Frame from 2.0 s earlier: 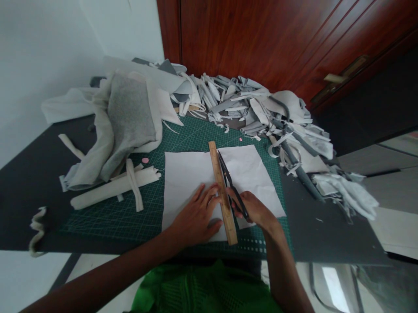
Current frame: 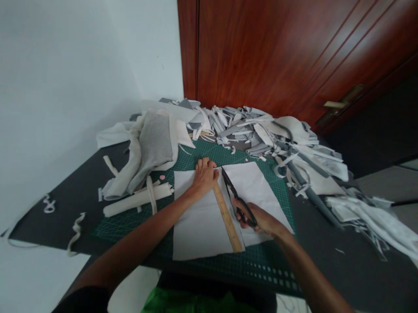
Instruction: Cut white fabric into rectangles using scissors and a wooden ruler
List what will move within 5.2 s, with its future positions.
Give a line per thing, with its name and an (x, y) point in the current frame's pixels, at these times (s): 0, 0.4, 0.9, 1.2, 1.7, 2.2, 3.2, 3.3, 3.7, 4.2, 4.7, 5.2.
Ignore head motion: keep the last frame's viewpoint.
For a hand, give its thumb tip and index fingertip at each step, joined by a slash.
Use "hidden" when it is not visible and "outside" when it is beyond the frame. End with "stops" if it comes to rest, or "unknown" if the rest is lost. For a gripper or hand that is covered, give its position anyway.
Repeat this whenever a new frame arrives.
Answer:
black scissors: (236, 197) (234, 193) (233, 191) (274, 192) (281, 179) (287, 182) (288, 173) (288, 173) (288, 173) (288, 173) (288, 173) (287, 181)
wooden ruler: (223, 209) (219, 210) (220, 210) (217, 207) (218, 202) (187, 177) (257, 185) (255, 185) (248, 188) (244, 185) stops
wider white fabric piece: (199, 217) (199, 217) (199, 217) (199, 217) (201, 203) (184, 198) (196, 206) stops
left hand: (216, 171)/(216, 168) (215, 167)/(215, 170) (214, 168)/(214, 170) (211, 171)/(212, 168) (220, 210)/(215, 190) (179, 190)/(180, 180) (250, 188)/(249, 184) (250, 190)/(250, 189) (245, 188)/(245, 184) (236, 191)/(241, 180) (229, 191)/(237, 186) (230, 190)/(237, 188)
right hand: (229, 198)/(238, 220) (228, 195)/(237, 214) (227, 193)/(239, 211) (267, 197)/(278, 215) (289, 187)/(295, 187) (291, 189)/(291, 189) (287, 183)/(275, 182) (288, 184)/(279, 178) (275, 187)/(268, 179) (275, 185)/(266, 178) (272, 189)/(263, 181) (295, 191)/(295, 189)

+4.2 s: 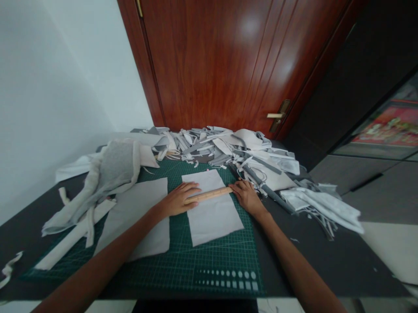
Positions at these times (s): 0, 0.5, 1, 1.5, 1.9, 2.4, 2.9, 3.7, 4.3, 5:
black scissors: (240, 177) (240, 177) (246, 186) (248, 186) (266, 196) hidden hidden (246, 196) (248, 206) (248, 206)
wooden ruler: (204, 197) (200, 198) (200, 199) (207, 197) (204, 217) (199, 220) (201, 221) stops
narrower white fabric piece: (210, 208) (210, 208) (210, 208) (203, 209) (199, 228) (200, 231) (202, 230) (207, 231) stops
small pink tailor's chalk: (208, 170) (208, 170) (208, 170) (208, 170) (208, 170) (208, 170) (208, 170) (208, 170) (208, 172) (189, 221)
left hand: (197, 204)/(202, 193) (188, 204)/(197, 199) (189, 204)/(197, 201) (203, 201)/(209, 196) (200, 220)/(210, 214) (208, 252)/(220, 234) (226, 305)/(232, 271) (231, 295)/(242, 275) (181, 218)/(186, 217) (181, 225)/(189, 223)
right hand: (234, 191)/(227, 186) (233, 196)/(224, 190) (254, 194)/(257, 192) (251, 194)/(258, 193) (277, 204)/(284, 208) unknown

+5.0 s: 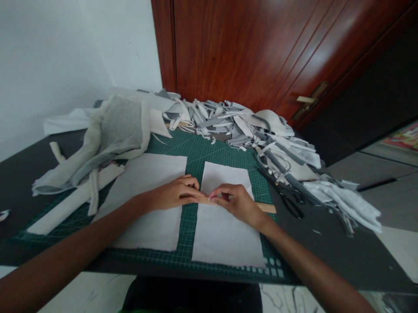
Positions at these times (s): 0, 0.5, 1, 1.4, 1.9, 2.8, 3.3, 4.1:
wooden ruler: (225, 202) (228, 203) (233, 203) (235, 204) (227, 214) (233, 212) (237, 212) (233, 211)
small pink tailor's chalk: (210, 198) (198, 202) (198, 201) (201, 202) (230, 212) (198, 213) (202, 212) (257, 220)
left hand: (201, 201)/(207, 200) (197, 202)/(195, 204) (196, 202)/(194, 206) (195, 203)/(200, 204) (193, 215)/(206, 211) (196, 213)/(194, 218) (196, 212)/(198, 218) (195, 210)/(209, 210)
right hand: (212, 198)/(209, 198) (202, 205)/(199, 210) (202, 204)/(201, 209) (204, 207)/(203, 209) (230, 214)/(230, 216) (201, 213)/(199, 221) (206, 214)/(204, 221) (261, 224)/(259, 227)

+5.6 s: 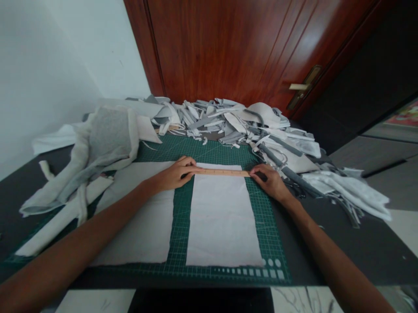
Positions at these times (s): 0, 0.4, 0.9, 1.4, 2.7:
small pink tailor's chalk: (250, 173) (253, 176) (240, 176) (220, 165) (241, 163)
right hand: (251, 174)/(251, 175) (252, 177)/(252, 178) (237, 178)/(237, 178) (219, 168)/(218, 169) (288, 192)/(294, 188)

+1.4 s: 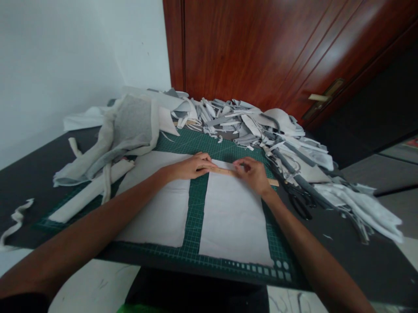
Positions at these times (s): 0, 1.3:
small pink tailor's chalk: (235, 163) (255, 165)
right hand: (234, 166)/(233, 167) (298, 199)/(304, 196)

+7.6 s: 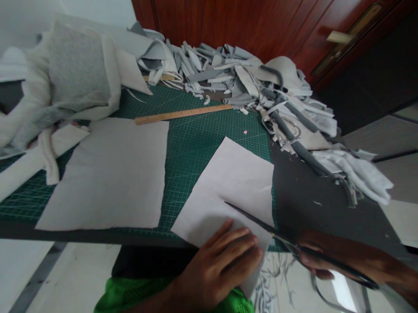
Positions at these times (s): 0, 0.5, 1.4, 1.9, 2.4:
black scissors: (291, 243) (289, 244) (286, 238) (284, 235) (277, 232)
left hand: (245, 271)/(259, 256) (249, 276)/(262, 258) (248, 277)/(262, 261) (257, 286)/(266, 273) (256, 285)/(266, 272)

